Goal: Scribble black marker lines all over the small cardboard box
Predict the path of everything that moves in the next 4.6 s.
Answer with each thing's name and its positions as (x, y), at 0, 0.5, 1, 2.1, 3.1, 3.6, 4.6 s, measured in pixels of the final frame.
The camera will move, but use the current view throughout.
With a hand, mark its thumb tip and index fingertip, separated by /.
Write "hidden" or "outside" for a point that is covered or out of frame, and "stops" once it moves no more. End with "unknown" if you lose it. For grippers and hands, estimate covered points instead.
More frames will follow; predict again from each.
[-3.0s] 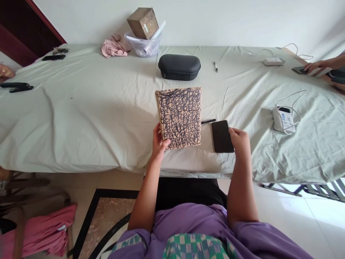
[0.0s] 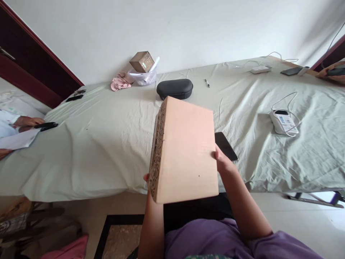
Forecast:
scribbled cardboard box: (184, 151) (180, 148) (183, 143) (185, 159) (180, 160) (179, 161) (179, 158)
left hand: (145, 175)/(159, 172) (154, 167)/(160, 150) unknown
right hand: (214, 152)/(196, 132) (200, 145)/(203, 124) (204, 143)/(204, 124) (209, 154)/(196, 133) (202, 162)/(199, 130) (200, 160)/(194, 133) (207, 139)/(196, 124)

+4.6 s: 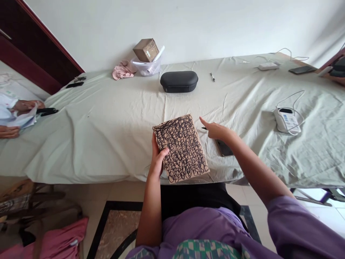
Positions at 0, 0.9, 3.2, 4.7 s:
scribbled cardboard box: (181, 148) (184, 151) (167, 141) (168, 142)
black marker: (205, 128) (188, 133) (201, 126) (203, 126)
black marker cap: hidden hidden (190, 128) (204, 118)
left hand: (168, 147)/(156, 130) (174, 147)/(158, 131) (162, 148)/(139, 133) (160, 149)/(139, 135)
right hand: (209, 133)/(199, 117) (171, 131)/(170, 131) (208, 127)/(200, 124) (207, 115)/(202, 122)

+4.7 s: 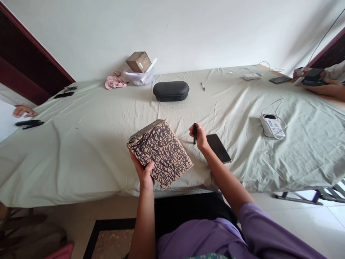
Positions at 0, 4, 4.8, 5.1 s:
black smartphone: (218, 148) hidden (157, 184) (163, 178)

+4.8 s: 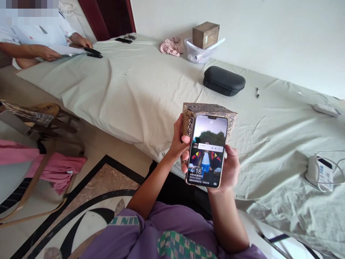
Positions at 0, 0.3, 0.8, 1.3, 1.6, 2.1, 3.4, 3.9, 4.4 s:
scribbled cardboard box: hidden hidden (204, 134) (203, 137) (205, 134) (215, 132) (239, 142) (212, 145) (205, 144)
black smartphone: (207, 151) (207, 151) (242, 159) (245, 157) stops
right hand: (225, 139)/(192, 138) (224, 140)/(194, 136) (253, 155)/(254, 150) (229, 155)/(227, 138) (227, 156)/(228, 138) unknown

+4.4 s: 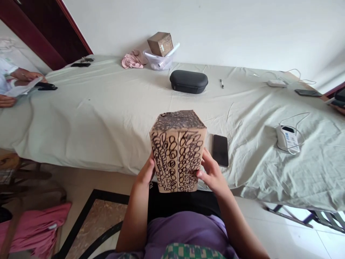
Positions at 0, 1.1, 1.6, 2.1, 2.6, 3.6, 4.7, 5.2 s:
scribbled cardboard box: (178, 152) (188, 149) (183, 156) (191, 148) (188, 142) (171, 132) (188, 140) (189, 138)
right hand: (197, 174)/(193, 145) (204, 155)/(206, 139) (200, 167)/(196, 155) unknown

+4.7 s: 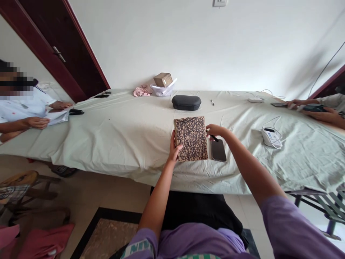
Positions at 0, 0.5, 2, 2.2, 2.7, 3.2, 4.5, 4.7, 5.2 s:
scribbled cardboard box: (191, 139) (191, 139) (178, 136) (172, 137) (174, 138) (177, 138) (177, 117) (181, 118) (181, 119)
black marker: hidden (211, 107) (217, 107) (211, 126) (208, 129) (204, 134) (196, 137) stops
left hand: (182, 144)/(175, 131) (183, 141)/(175, 130) (170, 142)/(162, 137) (165, 142)/(163, 139) (166, 144)/(164, 140) (170, 145)/(163, 139) (171, 122)/(170, 119) (175, 124)/(174, 122) (174, 124)/(176, 123)

